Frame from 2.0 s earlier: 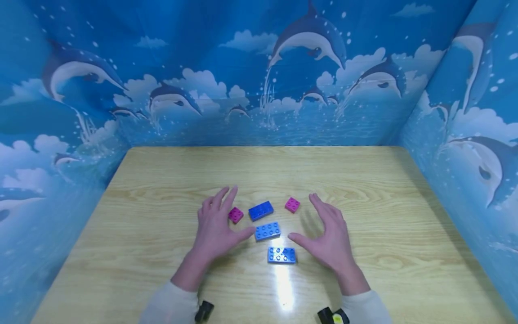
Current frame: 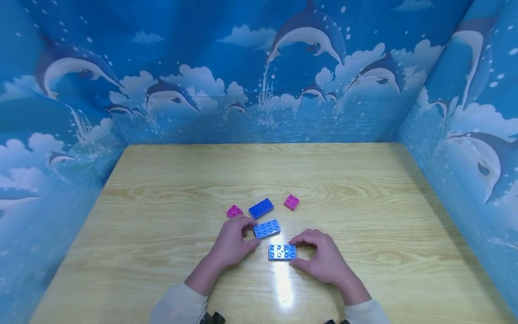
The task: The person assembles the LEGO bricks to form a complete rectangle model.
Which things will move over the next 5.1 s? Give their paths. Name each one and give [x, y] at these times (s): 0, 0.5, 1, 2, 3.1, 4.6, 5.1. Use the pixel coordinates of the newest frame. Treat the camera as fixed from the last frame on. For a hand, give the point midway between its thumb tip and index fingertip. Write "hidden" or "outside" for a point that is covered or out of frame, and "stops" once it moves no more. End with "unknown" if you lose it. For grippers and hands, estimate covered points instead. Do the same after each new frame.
light blue 2x4 brick: [282, 252] [288, 248] [291, 241] [288, 232] stops
right hand: [290, 255] [295, 250] [298, 244] [296, 234] [293, 226] [267, 205] [266, 205]

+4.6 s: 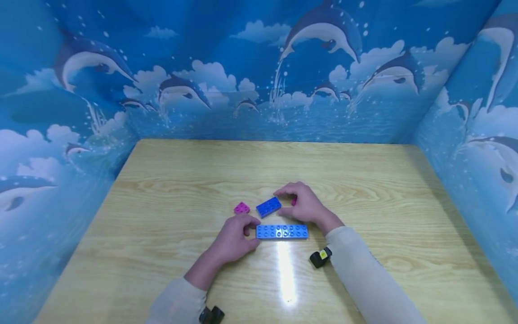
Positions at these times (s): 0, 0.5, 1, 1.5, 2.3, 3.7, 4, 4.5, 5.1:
dark blue 2x4 brick: [269, 207] [269, 207] [270, 206] [274, 204] [283, 215] [283, 228] stops
left hand: [259, 234] [259, 234] [259, 234] [260, 234] [260, 234] [268, 231] [273, 230] stops
right hand: [275, 203] [274, 203] [276, 204] [280, 203] [291, 216] [291, 231] unknown

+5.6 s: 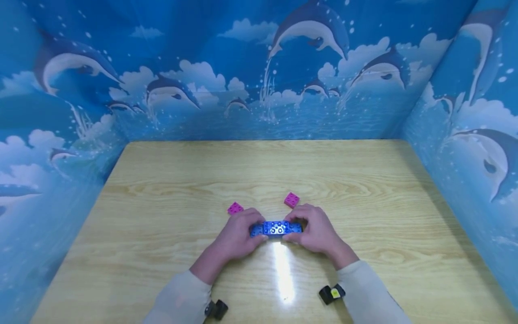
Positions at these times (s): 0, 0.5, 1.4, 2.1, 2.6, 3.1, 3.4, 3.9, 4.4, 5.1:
pink 2x2 brick: [291, 200] [291, 200] [291, 200] [292, 199] [292, 200] [294, 201] [296, 203] [298, 211] [297, 220] [297, 226]
right hand: [283, 231] [283, 231] [293, 204] [292, 201] [291, 203] [294, 203] [296, 204] [298, 214] [297, 223] [297, 228]

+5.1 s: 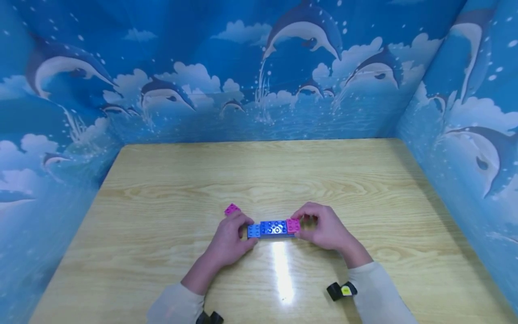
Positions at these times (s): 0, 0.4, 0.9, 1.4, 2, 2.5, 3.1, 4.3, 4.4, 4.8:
pink 2x2 brick: [232, 210] [232, 210] [232, 210] [232, 210] [232, 210] [232, 210] [232, 211] [249, 221] [250, 224] [252, 228]
left hand: [256, 233] [255, 233] [256, 233] [255, 233] [250, 228] [233, 213] [231, 213] [247, 226] [249, 227] [251, 232]

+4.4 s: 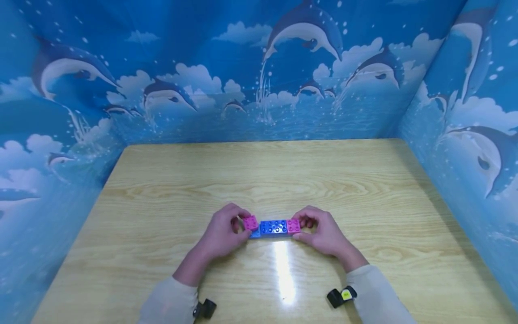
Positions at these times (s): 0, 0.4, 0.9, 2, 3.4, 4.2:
light blue 2x4 brick: [257, 234] [257, 234] [257, 234] [257, 234] [261, 231] [259, 223]
light blue 2x4 brick: [287, 235] [287, 235] [287, 235] [287, 235] [283, 230] [281, 222]
dark blue 2x4 brick: [274, 227] [274, 227] [274, 227] [274, 227] [270, 220] [269, 214]
pink 2x2 brick: [294, 226] [294, 226] [294, 226] [294, 226] [290, 218] [287, 213]
right hand: [293, 230] [293, 230] [293, 230] [292, 230] [291, 221] [291, 217]

